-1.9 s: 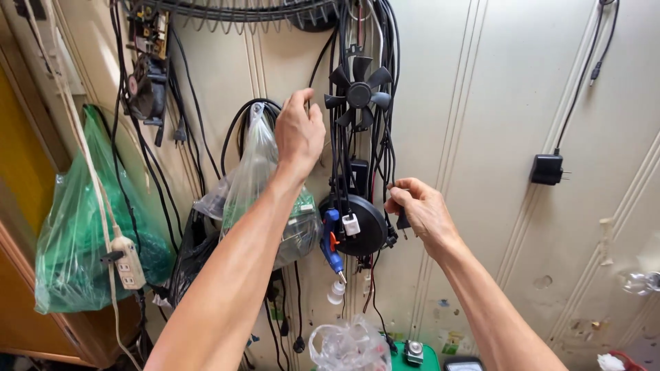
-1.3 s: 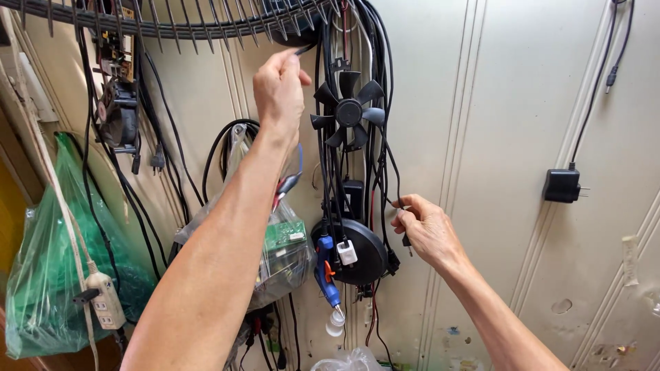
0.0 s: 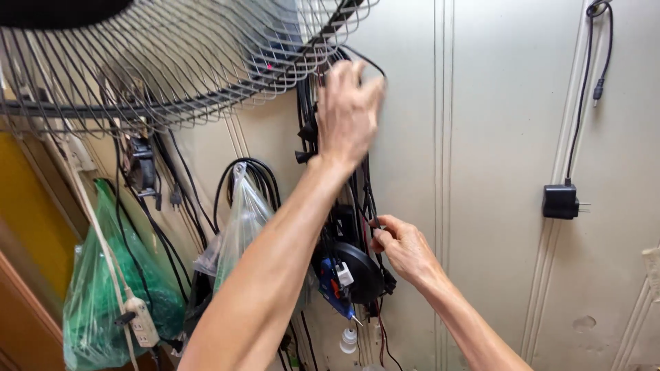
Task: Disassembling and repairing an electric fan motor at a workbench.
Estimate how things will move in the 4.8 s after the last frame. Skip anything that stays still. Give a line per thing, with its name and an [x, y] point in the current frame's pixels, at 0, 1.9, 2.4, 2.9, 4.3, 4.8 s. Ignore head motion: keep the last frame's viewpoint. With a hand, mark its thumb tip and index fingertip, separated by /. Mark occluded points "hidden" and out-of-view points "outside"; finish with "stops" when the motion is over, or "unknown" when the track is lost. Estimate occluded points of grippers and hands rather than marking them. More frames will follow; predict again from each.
black power cord with alligator clips: [369, 170] outside outside outside outside outside
right hand: [380, 233]/[372, 227] outside outside outside outside outside

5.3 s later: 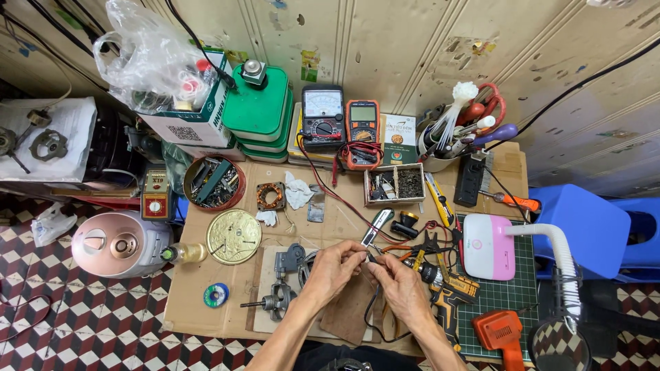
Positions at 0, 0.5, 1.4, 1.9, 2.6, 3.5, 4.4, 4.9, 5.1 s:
black power cord with alligator clips: [371, 324] [373, 326] [375, 329] [379, 337] stops
left hand: [363, 255]/[365, 253] [363, 256]/[366, 255] [365, 258]/[366, 256] [358, 261]/[362, 252] [353, 283]/[357, 280] [349, 284]/[351, 280] [346, 276]/[353, 273] stops
right hand: [371, 266]/[371, 266] [372, 266]/[368, 266] [372, 267]/[368, 268] [371, 283]/[371, 282] [378, 274]/[379, 277] [372, 275]/[369, 275] [367, 258]/[368, 266] stops

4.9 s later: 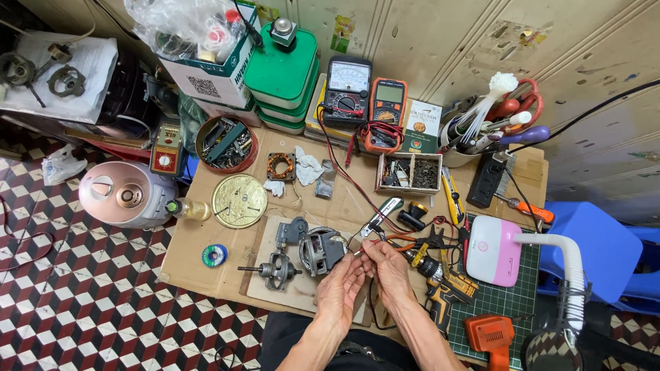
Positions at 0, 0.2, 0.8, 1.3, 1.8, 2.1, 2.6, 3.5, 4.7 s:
black power cord with alligator clips: [375, 324] [375, 324] [375, 325] [375, 323] [375, 323] [375, 322] [374, 318] [376, 321] [424, 293]
grey motor end housing with oscillation motor: [326, 249] [326, 249] [326, 249] [326, 249] [326, 249] [326, 249] [326, 249] [335, 242] [313, 255]
left hand: [346, 259]/[353, 258] [345, 259]/[352, 257] [345, 258]/[354, 257] [348, 254]/[354, 255] [349, 254]/[355, 256] [349, 255]/[354, 256] [345, 259]/[349, 256] [323, 268]/[314, 222] [282, 262]/[288, 248]
right hand: [367, 243]/[368, 252] [367, 242]/[367, 252] [366, 243]/[363, 247] [363, 242]/[361, 252] [364, 240]/[362, 250] [362, 240]/[361, 250] [371, 245]/[368, 253] [463, 239]/[466, 240] [493, 194]/[496, 195]

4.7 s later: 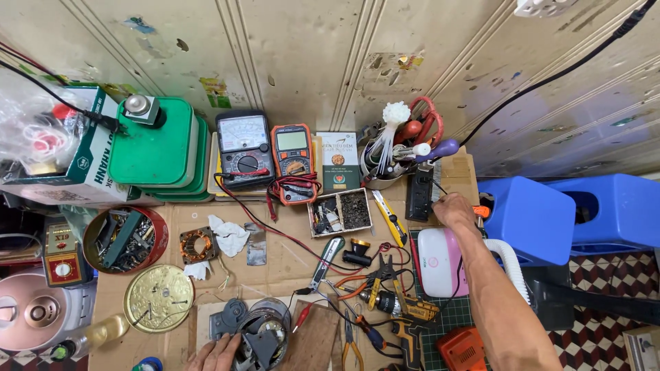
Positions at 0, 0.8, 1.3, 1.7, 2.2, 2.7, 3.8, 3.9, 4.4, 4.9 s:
black power cord with alligator clips: [397, 322] [395, 300] [387, 279] [384, 288] stops
grey motor end housing with oscillation motor: [264, 338] [264, 339] [261, 339] [266, 331] [275, 335] [279, 361] outside outside outside outside
left hand: [233, 355]/[236, 336] outside/[239, 326] outside/[238, 329] [271, 355]/[236, 310] [237, 345]/[271, 344] [237, 358]/[287, 369] outside outside outside outside
right hand: [433, 205]/[437, 204] [429, 205]/[434, 208] [427, 204]/[436, 200] [418, 258]/[433, 240] outside/[391, 365] outside outside outside outside outside

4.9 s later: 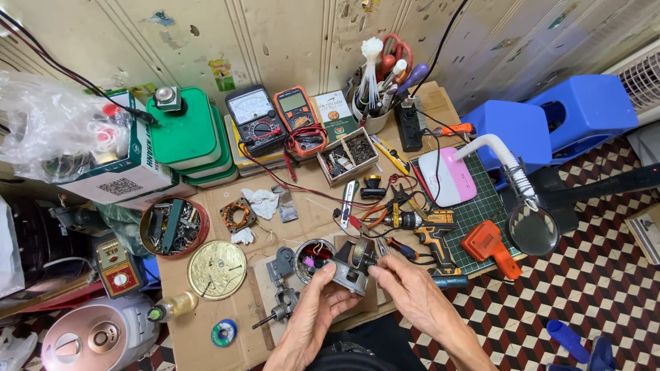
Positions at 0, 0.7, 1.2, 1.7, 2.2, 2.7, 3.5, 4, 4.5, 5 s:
grey motor end housing with oscillation motor: [353, 265] [352, 267] [351, 267] [351, 267] [351, 267] [350, 266] [349, 268] [341, 270] stops
right hand: [376, 269]/[382, 276] [372, 280]/[382, 272] [370, 278]/[380, 271] [369, 277]/[378, 272] [369, 277]/[376, 271] [369, 278]/[378, 277] [366, 279]/[376, 278] [359, 288]/[366, 271] [359, 281]/[363, 264] [359, 282]/[364, 267]

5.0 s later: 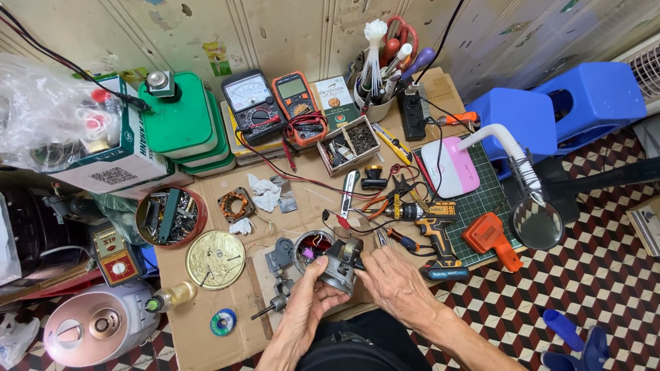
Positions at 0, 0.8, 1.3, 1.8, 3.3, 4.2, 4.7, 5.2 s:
grey motor end housing with oscillation motor: [341, 264] [341, 264] [341, 265] [345, 272] [344, 272] [336, 267] [323, 258] [321, 258]
left hand: [319, 258]/[337, 272] [318, 260]/[337, 272] [318, 261]/[335, 272] [329, 270]/[337, 264] [329, 270]/[337, 261] [313, 264]/[334, 267] [290, 255]/[335, 271] [286, 255]/[335, 273]
right hand: [360, 274]/[365, 260] [360, 275]/[367, 266] [359, 272]/[366, 266] [367, 273]/[370, 288] [365, 278]/[369, 295] [380, 251]/[365, 277] [383, 257]/[372, 256] [381, 259]/[373, 253]

